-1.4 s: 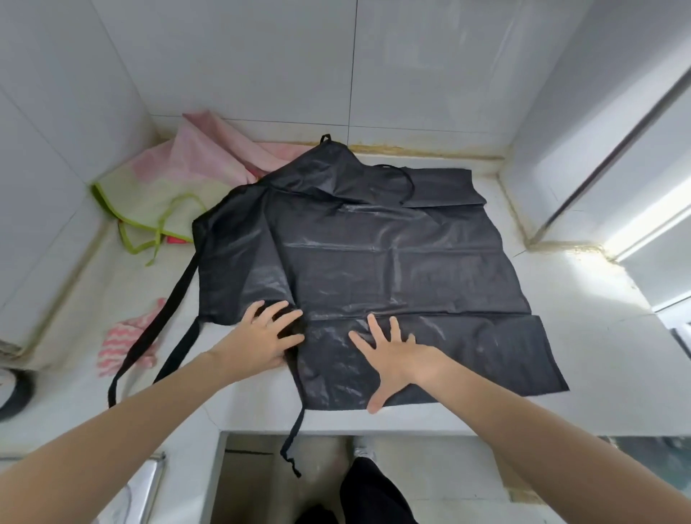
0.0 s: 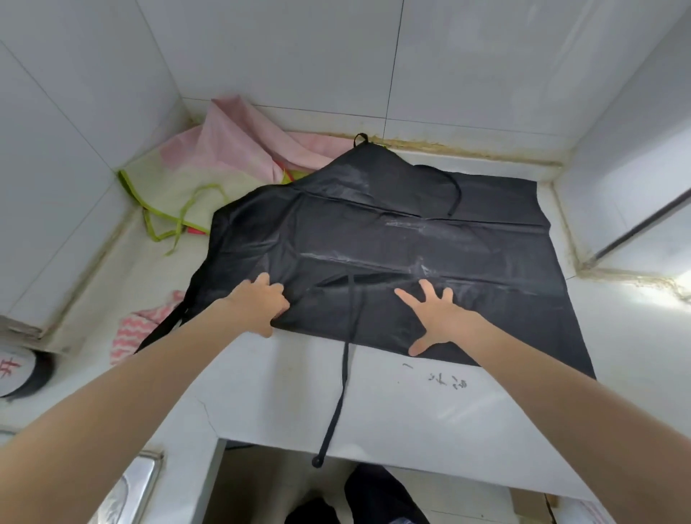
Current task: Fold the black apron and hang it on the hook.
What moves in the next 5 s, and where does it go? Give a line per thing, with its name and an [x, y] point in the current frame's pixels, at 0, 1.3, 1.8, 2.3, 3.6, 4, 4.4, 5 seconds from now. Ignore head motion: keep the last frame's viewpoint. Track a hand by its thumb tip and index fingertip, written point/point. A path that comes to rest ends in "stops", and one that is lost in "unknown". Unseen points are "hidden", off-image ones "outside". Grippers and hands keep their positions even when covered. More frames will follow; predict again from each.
black apron with gold print: [378, 254] [385, 275] [382, 286] [391, 297] [373, 317] [379, 320] [385, 332] [381, 316]
left hand: [274, 320]/[276, 310] [327, 329]/[352, 296] [367, 258]/[375, 245] [390, 212]/[402, 200] [366, 289]/[370, 259] [386, 280]/[396, 255] [395, 249]/[391, 246] [363, 231]/[359, 226]
right hand: [411, 354]/[397, 287] [508, 302]/[511, 298] [445, 261]/[439, 236] [462, 223]/[463, 214] [498, 284]/[513, 292] [524, 290]/[524, 261] [509, 271]/[513, 280] [486, 253]/[500, 247]

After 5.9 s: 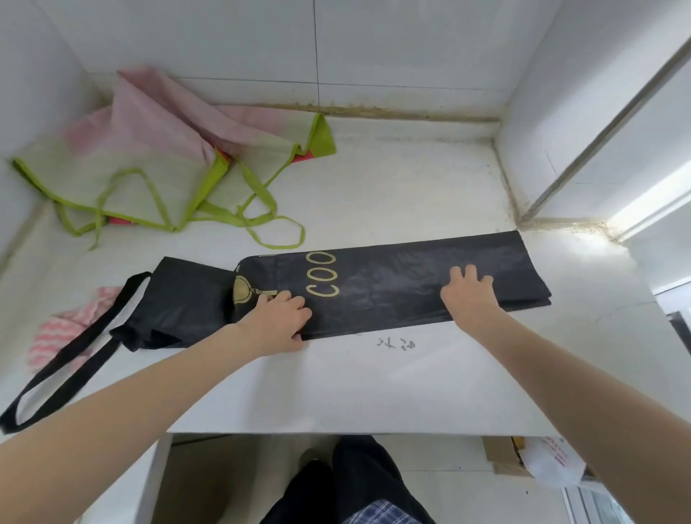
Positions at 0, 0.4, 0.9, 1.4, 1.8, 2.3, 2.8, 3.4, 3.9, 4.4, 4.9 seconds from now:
black apron with gold print: [345, 292] [346, 277] [342, 272] [324, 259] [328, 261] [329, 263] [410, 223] [349, 236] [345, 245] [337, 251] [332, 256]
left hand: [299, 328]/[298, 318] [286, 309]/[285, 302] [365, 326]/[371, 276] [368, 289]/[362, 260] [397, 284]/[395, 273] [394, 299]/[394, 284] [403, 256]/[413, 248] [277, 310]/[309, 293] [279, 362]/[300, 343] [275, 366]/[283, 361] [270, 395]/[270, 382]
right hand: [471, 309]/[458, 294] [457, 313]/[452, 303] [463, 316]/[447, 281] [478, 299]/[471, 293] [465, 304]/[463, 282] [484, 307]/[475, 284] [458, 355]/[472, 360] [404, 303]/[367, 275] [389, 336]/[350, 306] [378, 351]/[339, 321] [359, 393]/[339, 342]

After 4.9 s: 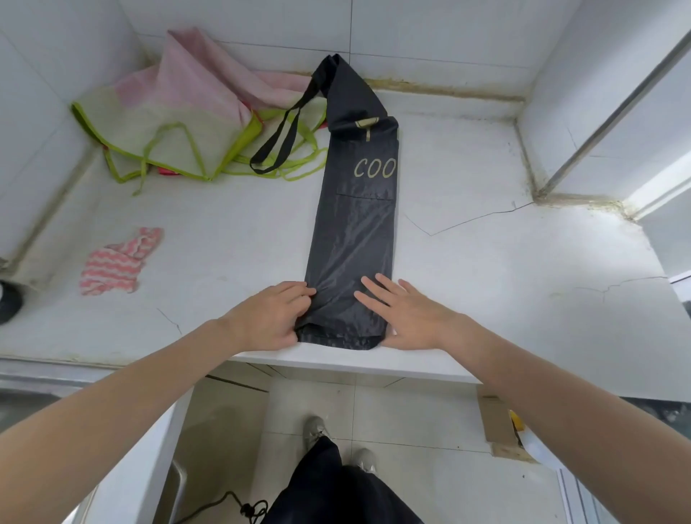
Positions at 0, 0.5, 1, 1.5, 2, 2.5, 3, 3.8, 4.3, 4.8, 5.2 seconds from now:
black apron with gold print: [356, 207] [381, 222] [390, 264] [384, 261] [389, 234] [391, 197] [395, 191] [401, 183] [401, 182] stops
left hand: [292, 329]/[292, 320] [372, 287]/[387, 274] [368, 252]/[369, 216] [365, 164]/[391, 163] [356, 91]/[374, 67] [384, 212]/[397, 191] [326, 266]/[356, 247] [351, 286]/[341, 280] [355, 271]/[342, 272] [403, 286]/[399, 251] [360, 270]/[364, 241]
right hand: [374, 334]/[357, 289] [391, 302]/[377, 266] [404, 303]/[375, 246] [405, 268]/[368, 212] [399, 255]/[378, 194] [405, 204]/[400, 202] [483, 291]/[443, 257] [423, 264]/[434, 274] [435, 253]/[443, 261] [399, 285]/[398, 244] [430, 266]/[415, 247]

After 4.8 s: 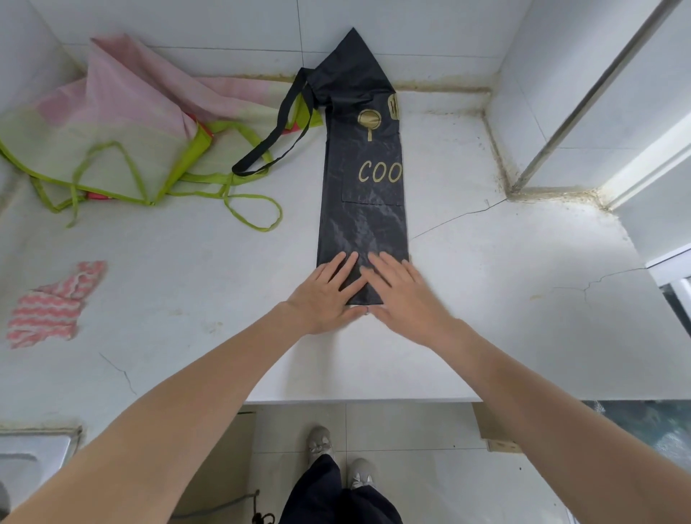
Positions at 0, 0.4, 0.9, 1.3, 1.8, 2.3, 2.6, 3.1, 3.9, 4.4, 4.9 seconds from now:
black apron with gold print: [363, 189] [362, 185] [350, 199] [348, 199] [348, 196] [342, 213] [342, 216] [335, 206] [334, 235] [338, 240] [335, 255]
left hand: [373, 306]/[370, 264] [328, 290]/[332, 256] [307, 283]/[297, 291] [351, 314]/[351, 269] [327, 301]/[328, 260] [305, 286]/[296, 292] [314, 304]/[333, 264] [292, 287]/[307, 265] [324, 316]/[329, 263] [293, 281]/[290, 282] [295, 318]/[320, 259]
right hand: [372, 302]/[367, 258] [404, 278]/[387, 259] [397, 273]/[396, 286] [396, 275]/[402, 271] [390, 295]/[373, 260] [388, 263]/[394, 273] [389, 266]/[395, 273] [390, 277]/[373, 259] [361, 283]/[369, 241] [374, 274]/[380, 281] [388, 273]/[386, 252]

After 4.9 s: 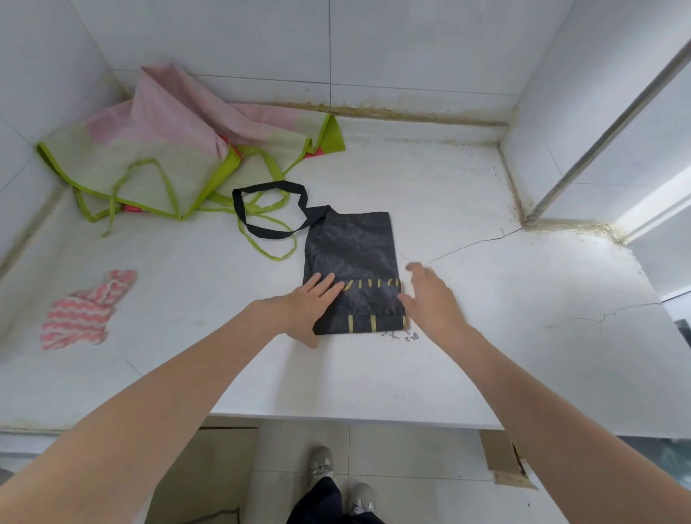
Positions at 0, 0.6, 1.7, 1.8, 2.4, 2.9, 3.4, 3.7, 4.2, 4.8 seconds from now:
black apron with gold print: [354, 276] [351, 278] [346, 296] [347, 297] [375, 290] [418, 145] [374, 52] outside outside [413, 13]
left hand: [314, 335]/[339, 278] [309, 283]/[302, 286] [334, 255]/[340, 234] [321, 251]/[348, 239] [353, 231]/[347, 225] [345, 92]/[368, 125] [362, 54]/[362, 60] [363, 8]/[366, 13] outside [394, 4]/[407, 2]
right hand: [406, 296]/[404, 274] [384, 290]/[389, 284] [352, 288]/[352, 261] [350, 291]/[350, 268] [376, 277]/[377, 277] [429, 140]/[416, 138] [402, 18]/outside [399, 17]/[375, 78] outside outside

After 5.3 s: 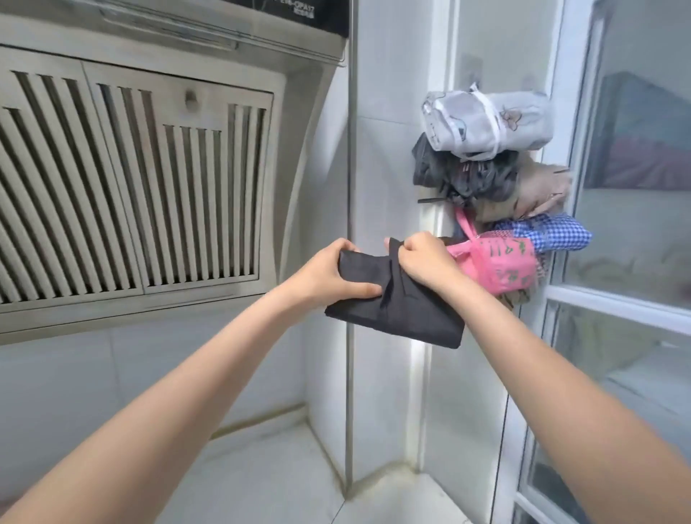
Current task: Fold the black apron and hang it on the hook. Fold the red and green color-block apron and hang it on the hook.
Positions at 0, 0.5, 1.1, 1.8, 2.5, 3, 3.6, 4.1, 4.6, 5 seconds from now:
black apron with gold print: [395, 299] [629, 124] [585, 108] [571, 130] [578, 137] [592, 140] hidden hidden hidden hidden
red and green color-block apron: outside outside outside outside outside outside outside outside outside [54, 487]
left hand: [384, 288]/[364, 262] [606, 114]/[581, 91] [537, 89]/[530, 97] [538, 124]/[527, 129] [558, 111]/[546, 119] [410, 147]/[411, 145] outside outside outside outside
right hand: [391, 240]/[413, 265] [594, 83]/[630, 90] [566, 84]/[576, 85] [545, 84]/[544, 98] [564, 97]/[555, 108] [404, 91]/[401, 99] outside outside outside [187, 334]/[182, 339]

